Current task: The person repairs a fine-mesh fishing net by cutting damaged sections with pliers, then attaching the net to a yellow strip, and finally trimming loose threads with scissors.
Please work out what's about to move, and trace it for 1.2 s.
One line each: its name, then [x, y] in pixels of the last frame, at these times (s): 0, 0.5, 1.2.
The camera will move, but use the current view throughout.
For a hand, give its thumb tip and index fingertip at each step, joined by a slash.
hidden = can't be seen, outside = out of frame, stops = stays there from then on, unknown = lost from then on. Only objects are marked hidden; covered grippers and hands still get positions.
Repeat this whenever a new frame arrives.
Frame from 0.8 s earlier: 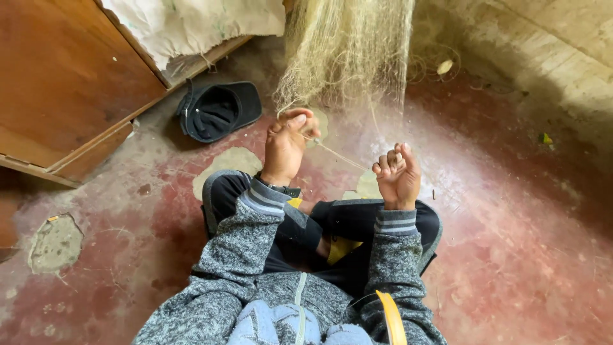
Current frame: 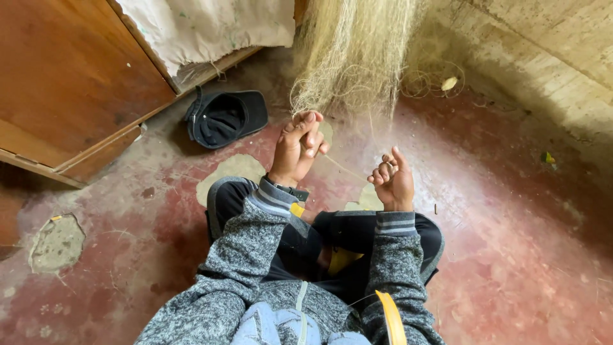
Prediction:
pale fine-mesh fishing net: [352, 56] [356, 55] [387, 48]
left hand: [311, 114]/[322, 113] [307, 115]/[316, 118] [338, 105]/[340, 112]
right hand: [397, 149]/[385, 159] [408, 159]/[385, 155] [405, 92]/[395, 83]

